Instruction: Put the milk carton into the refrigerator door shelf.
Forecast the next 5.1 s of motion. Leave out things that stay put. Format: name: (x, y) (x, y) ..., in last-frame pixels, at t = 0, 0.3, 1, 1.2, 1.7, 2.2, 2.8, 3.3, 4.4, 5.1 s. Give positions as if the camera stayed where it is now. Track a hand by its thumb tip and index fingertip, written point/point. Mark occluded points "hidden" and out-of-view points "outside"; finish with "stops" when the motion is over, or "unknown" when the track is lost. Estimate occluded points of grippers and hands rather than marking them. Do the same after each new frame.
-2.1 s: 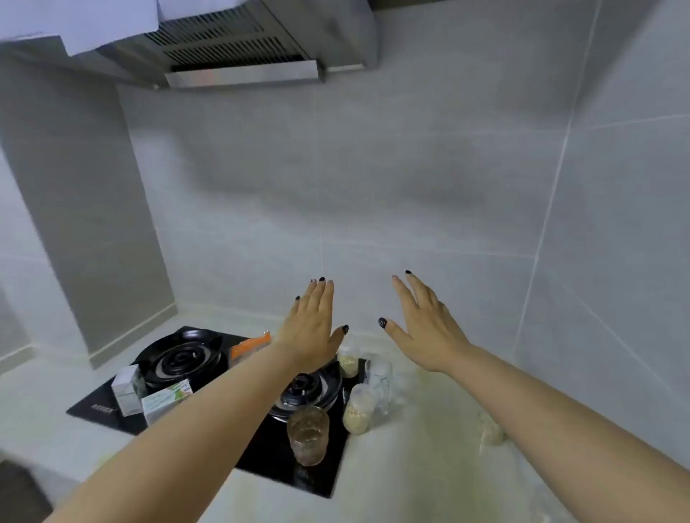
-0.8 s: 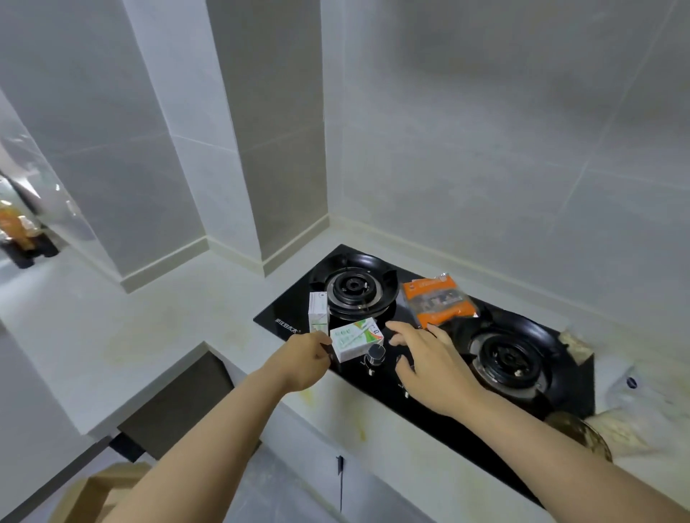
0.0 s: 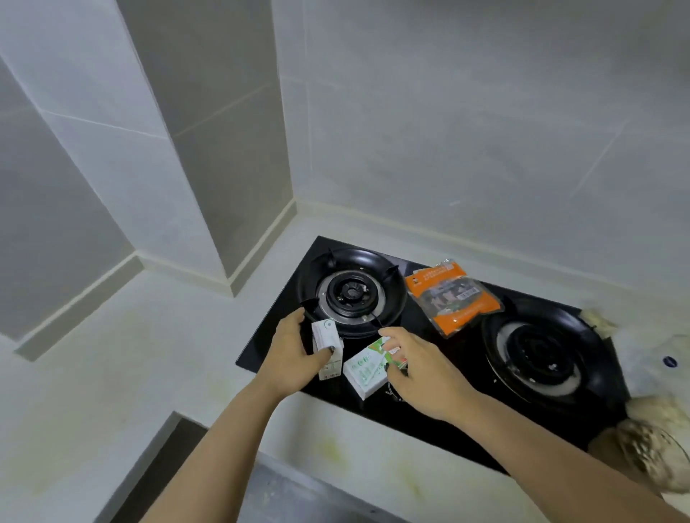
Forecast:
white and green milk carton: (328, 347) (330, 345) (328, 338) (344, 350) (316, 371) (307, 373) (307, 366) (336, 365) outside hidden
white and green milk carton with red lettering: (373, 367) (373, 367) (373, 367) (373, 367) (373, 367) (367, 362) (374, 351) (391, 348) outside hidden
left hand: (331, 347)/(318, 312) (334, 361)/(306, 310) (342, 344)/(319, 324) (331, 326)/(343, 321) (293, 333)/(326, 342) (286, 333)/(316, 345) (285, 325)/(317, 337) (311, 319)/(355, 336) outside unknown
right hand: (389, 364)/(378, 329) (353, 367)/(348, 334) (367, 366)/(372, 319) (350, 379)/(359, 321) (346, 360)/(370, 330) (342, 385)/(390, 328) (355, 363)/(392, 301) (391, 360)/(387, 317) outside unknown

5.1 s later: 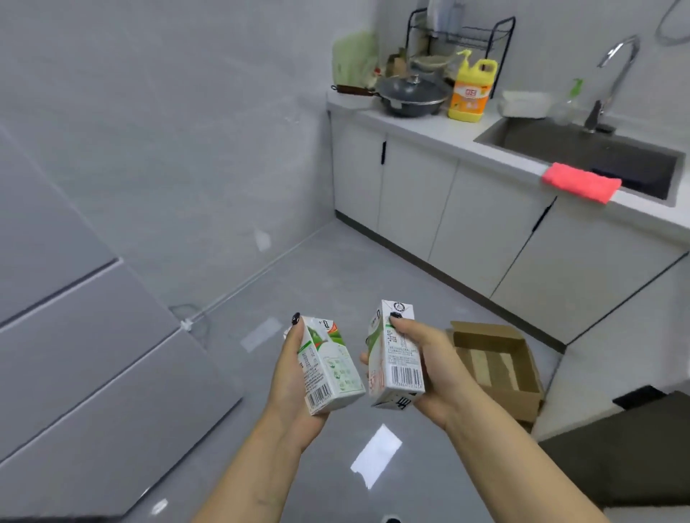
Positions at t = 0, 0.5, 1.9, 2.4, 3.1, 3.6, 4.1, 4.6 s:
white and green milk carton: (328, 364) (171, 387) outside outside outside outside outside outside
white and green milk carton with red lettering: (395, 355) (239, 332) outside outside outside outside outside outside
white upper refrigerator door: (38, 232) (38, 232) (38, 232) outside outside outside outside outside
left hand: (308, 319)/(334, 333) (133, 351)/(169, 354) outside outside outside outside unknown
right hand: (388, 328)/(376, 337) (222, 299)/(206, 320) outside outside outside outside outside unknown

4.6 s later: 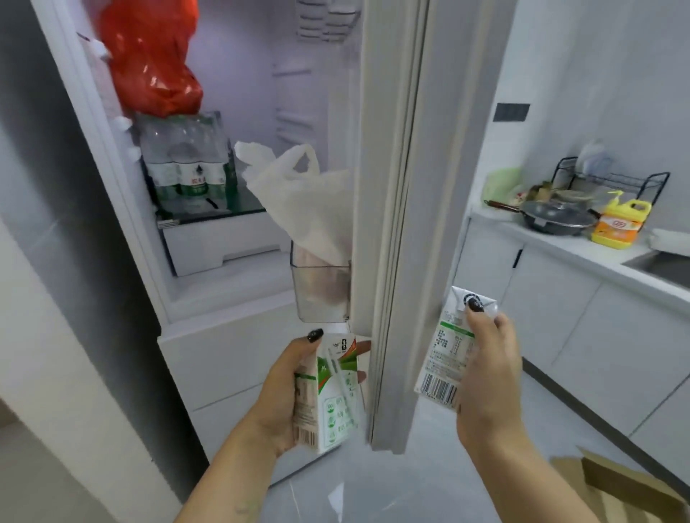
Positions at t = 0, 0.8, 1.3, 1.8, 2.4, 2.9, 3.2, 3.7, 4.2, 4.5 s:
white and green milk carton: (326, 391) (322, 316) (357, 285) (340, 229) (298, 126) (314, 77) (322, 62) (319, 55) (320, 72) (321, 75)
white and green milk carton with red lettering: (454, 348) (417, 288) (421, 271) (380, 215) (293, 110) (309, 23) outside outside outside outside
white upper refrigerator door: (410, 205) (446, 146) (489, 136) (388, 25) stops
left hand: (326, 340)/(359, 349) (323, 280)/(365, 283) (344, 239)/(379, 250) (331, 187)/(360, 201) (293, 77)/(327, 105) (308, 20)/(341, 49) (322, 9)/(336, 32) (315, 3)/(334, 25) (313, 19)/(340, 43) (316, 25)/(340, 48)
right hand: (472, 308)/(459, 304) (421, 297)/(486, 244) (408, 278)/(441, 225) (384, 217)/(411, 192) (307, 111)/(340, 98) (325, 3)/(343, 9) outside outside outside outside

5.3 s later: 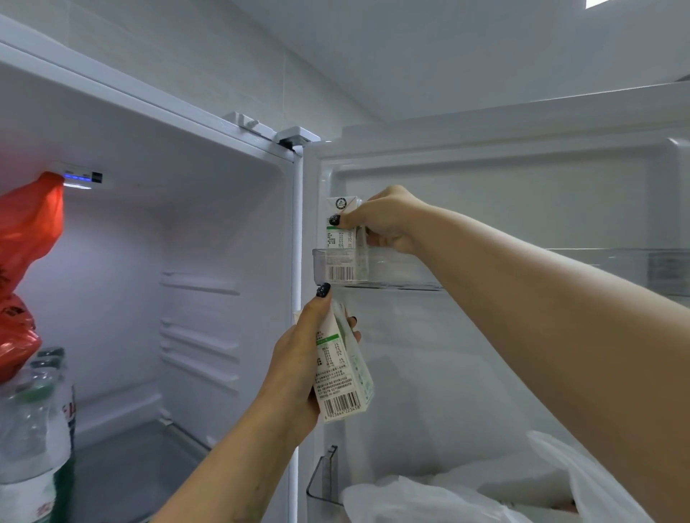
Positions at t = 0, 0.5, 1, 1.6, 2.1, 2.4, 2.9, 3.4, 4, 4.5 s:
white and green milk carton: (340, 361) (349, 371) (334, 344) (366, 293) (393, 179) (391, 225) (386, 241) (379, 242) (381, 241) (382, 235)
left hand: (333, 297)/(359, 318) (336, 306)/(360, 323) (325, 267)/(344, 285) (338, 210)/(373, 229) (355, 253)/(351, 228) (371, 272)/(354, 229) (383, 272)/(363, 244) (387, 274)/(364, 248) (389, 278)/(365, 246) (467, 293)/(457, 242)
right hand: (331, 227)/(352, 213) (346, 220)/(370, 215) (301, 253)/(304, 229) (357, 279)/(357, 225) (393, 158)/(407, 142) (385, 210)/(395, 199) (380, 231)/(388, 213) (375, 238)/(385, 209) (378, 229)/(403, 194) (470, 231)/(468, 219)

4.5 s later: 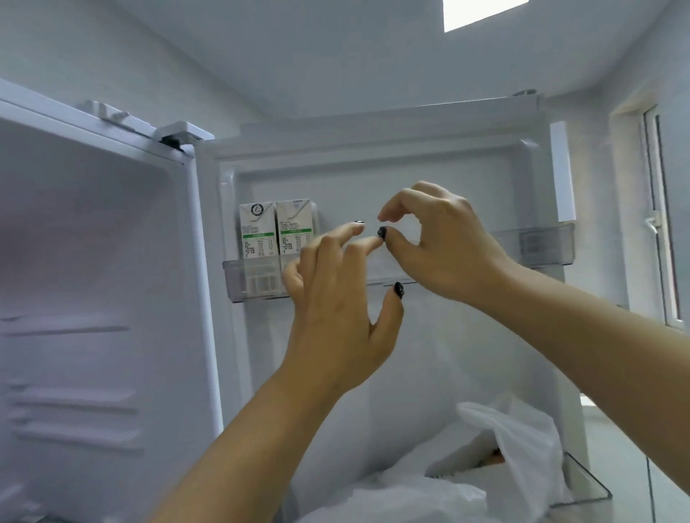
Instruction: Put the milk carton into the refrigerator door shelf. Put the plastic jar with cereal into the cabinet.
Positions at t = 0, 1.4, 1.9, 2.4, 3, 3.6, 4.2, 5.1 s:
white upper refrigerator door: (394, 329) (567, 347) outside hidden (216, 458) outside outside outside
left hand: (392, 287)/(376, 238) (647, 258)/(605, 214) outside unknown
right hand: (386, 226)/(382, 214) (601, 277)/(590, 215) outside unknown

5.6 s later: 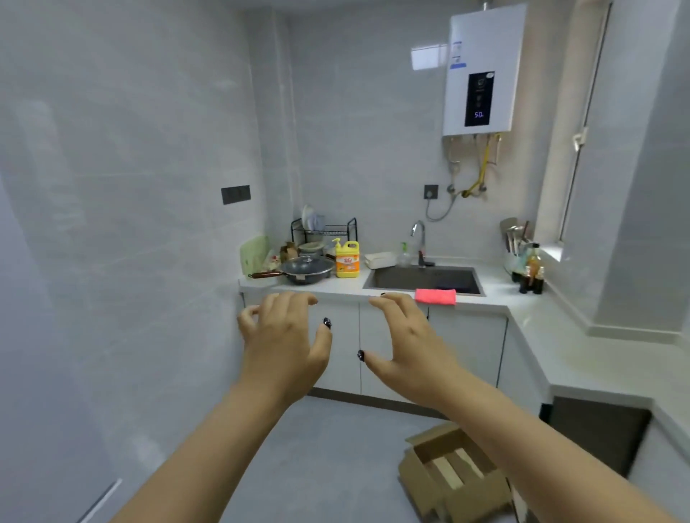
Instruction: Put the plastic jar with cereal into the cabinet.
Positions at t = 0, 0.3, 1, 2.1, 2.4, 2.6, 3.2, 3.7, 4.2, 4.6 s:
left hand: (325, 322)/(317, 305) (499, 333)/(487, 310) outside unknown
right hand: (359, 346)/(369, 291) (521, 358)/(535, 306) outside unknown

